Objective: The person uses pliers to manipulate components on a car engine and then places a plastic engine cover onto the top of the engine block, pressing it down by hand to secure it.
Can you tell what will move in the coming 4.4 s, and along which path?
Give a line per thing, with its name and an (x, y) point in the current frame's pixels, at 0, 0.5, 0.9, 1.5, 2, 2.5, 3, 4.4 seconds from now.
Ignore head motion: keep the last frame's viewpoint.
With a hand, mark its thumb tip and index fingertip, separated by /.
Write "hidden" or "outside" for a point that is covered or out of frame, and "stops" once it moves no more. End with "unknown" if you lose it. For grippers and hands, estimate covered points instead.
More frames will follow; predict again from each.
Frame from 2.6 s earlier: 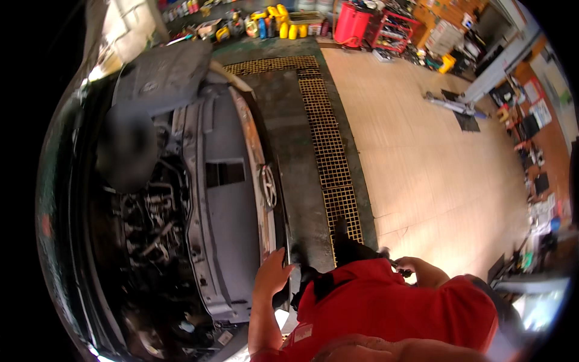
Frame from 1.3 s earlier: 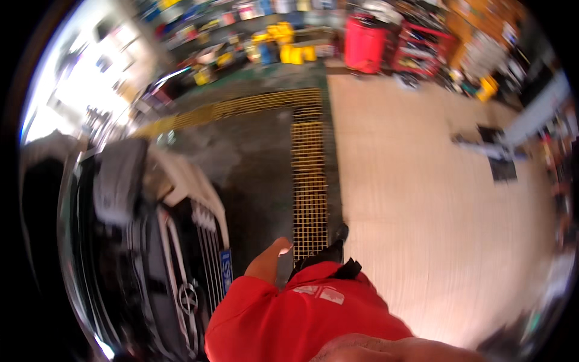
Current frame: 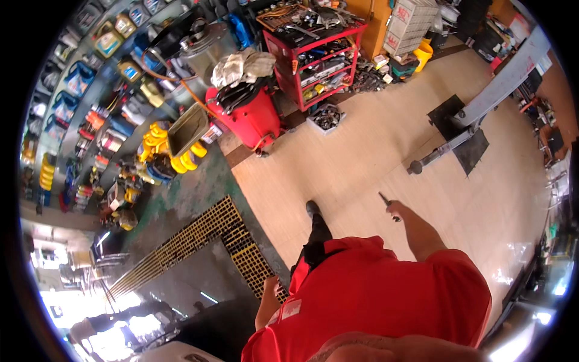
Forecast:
pliers: (386, 202) (374, 179) (342, 87) (335, 50) hidden hidden hidden hidden
left hand: (280, 273)/(280, 274) (249, 186)/(249, 187) (266, 200)/(269, 202) (284, 174)/(281, 177) (295, 164)/(295, 172) (319, 178)/(320, 186) (317, 224)/(318, 228) (346, 320)/(348, 315)
right hand: (388, 213)/(390, 211) (369, 180)/(372, 182) (340, 92)/(344, 94) (333, 50)/(337, 51) (273, 42)/(272, 43) (258, 72)/(250, 68) (262, 71)/(259, 66) outside

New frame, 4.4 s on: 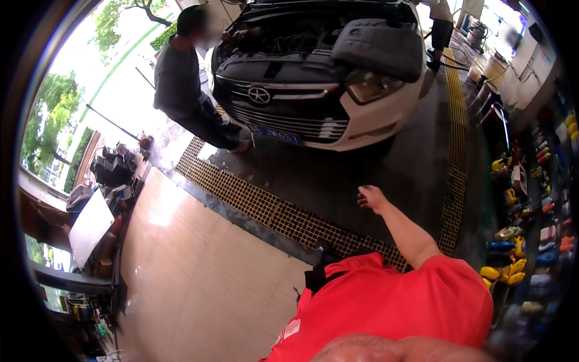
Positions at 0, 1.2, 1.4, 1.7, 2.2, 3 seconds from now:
gray plastic engine cover: (378, 48) (378, 48) (378, 48) (374, 44) (371, 45) (364, 20)
left hand: (293, 317)/(294, 318) (235, 153)/(235, 157) (240, 144)/(239, 148) (231, 129)/(231, 133) (220, 126)/(220, 127) (228, 119)/(228, 122)
right hand: (359, 186)/(359, 187) (381, 75)/(378, 78) (383, 75)/(380, 77) (385, 69)/(388, 76) (379, 72)/(382, 78) (377, 13)/(385, 15)

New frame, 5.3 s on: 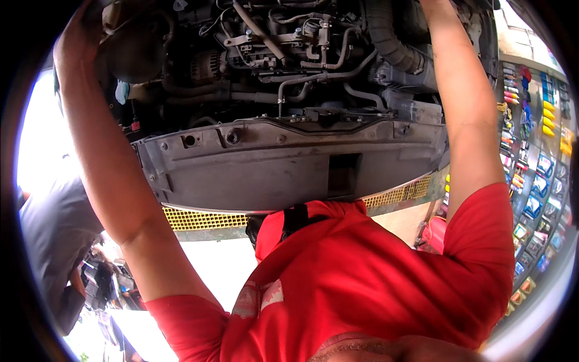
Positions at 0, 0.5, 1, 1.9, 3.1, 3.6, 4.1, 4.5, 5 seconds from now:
gray plastic engine cover: hidden outside outside (258, 36) (255, 25) (258, 8) (253, 16) (254, 16) (245, 14)
right hand: outside outside outside (363, 24)/(352, 27) (299, 42)/(310, 26) outside outside outside unknown

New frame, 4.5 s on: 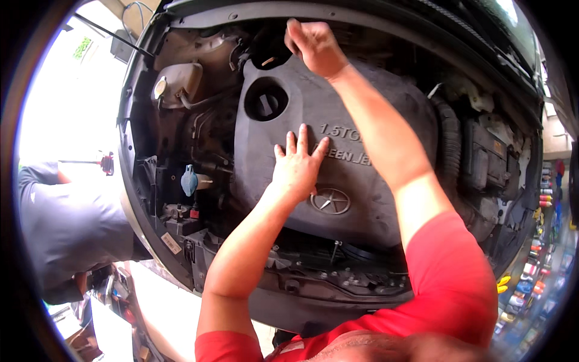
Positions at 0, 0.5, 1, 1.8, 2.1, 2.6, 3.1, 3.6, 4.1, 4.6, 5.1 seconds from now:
gray plastic engine cover: (333, 149) (319, 147) (319, 162) (342, 153) (339, 143) (351, 143) (333, 144) (333, 139) (333, 145) (352, 142) (353, 137)
left hand: (310, 189)/(324, 138) (308, 189)/(320, 139) (297, 177)/(312, 131) (282, 180)/(287, 130) (310, 168)/(297, 122) (371, 146)/(360, 116) (368, 146)/(358, 115) (372, 145)/(360, 113) (374, 144)/(363, 112) (371, 144)/(361, 112) (362, 139)/(351, 109)
right hand: (290, 38)/(302, 57) (259, 9)/(272, 28) (300, 65)/(287, 93) (338, 191)/(365, 136) (331, 149)/(359, 119) (399, 62)/(392, 75) (311, 25)/(312, 47) (317, 25)/(318, 49) (377, 52)/(374, 64) (410, 57)/(403, 71) (387, 105)/(378, 120)

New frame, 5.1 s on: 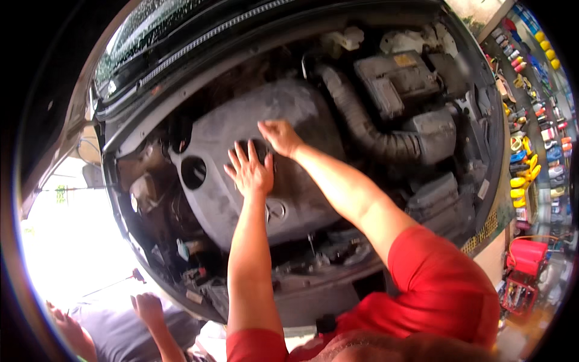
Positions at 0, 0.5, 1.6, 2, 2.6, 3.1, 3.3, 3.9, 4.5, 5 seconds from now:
gray plastic engine cover: (258, 163) (255, 182) (254, 174) (238, 185) (246, 178) (259, 170) (260, 170) (249, 174) (265, 166) (281, 190)
left hand: (269, 157)/(248, 143) (235, 173)/(221, 159) (260, 176)/(237, 163) (258, 177)/(235, 164) (254, 177)/(232, 165) (269, 182)/(245, 165) (268, 184)/(245, 167) (271, 180)/(247, 163) (263, 175)/(243, 160) (277, 261)/(251, 248)
right hand: (260, 125)/(267, 138) (238, 203)/(234, 175) (247, 84)/(259, 96) (151, 149)/(173, 146) (216, 131)/(229, 130) (269, 87)/(285, 85) (268, 87)/(285, 85) (173, 133)/(182, 138) (256, 172)/(270, 183) (479, 262)/(474, 266)

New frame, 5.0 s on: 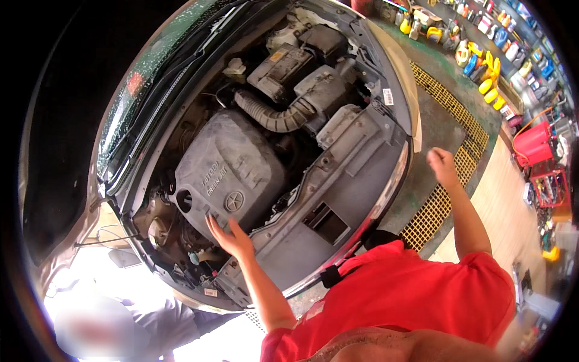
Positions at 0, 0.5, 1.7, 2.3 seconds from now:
left hand: (230, 219)/(211, 215) (269, 247)/(253, 239) (408, 240)/(396, 232) (395, 222)/(388, 223)
right hand: (427, 154)/(427, 162) (444, 224)/(446, 231) (481, 218)/(481, 224) (491, 201)/(490, 207)

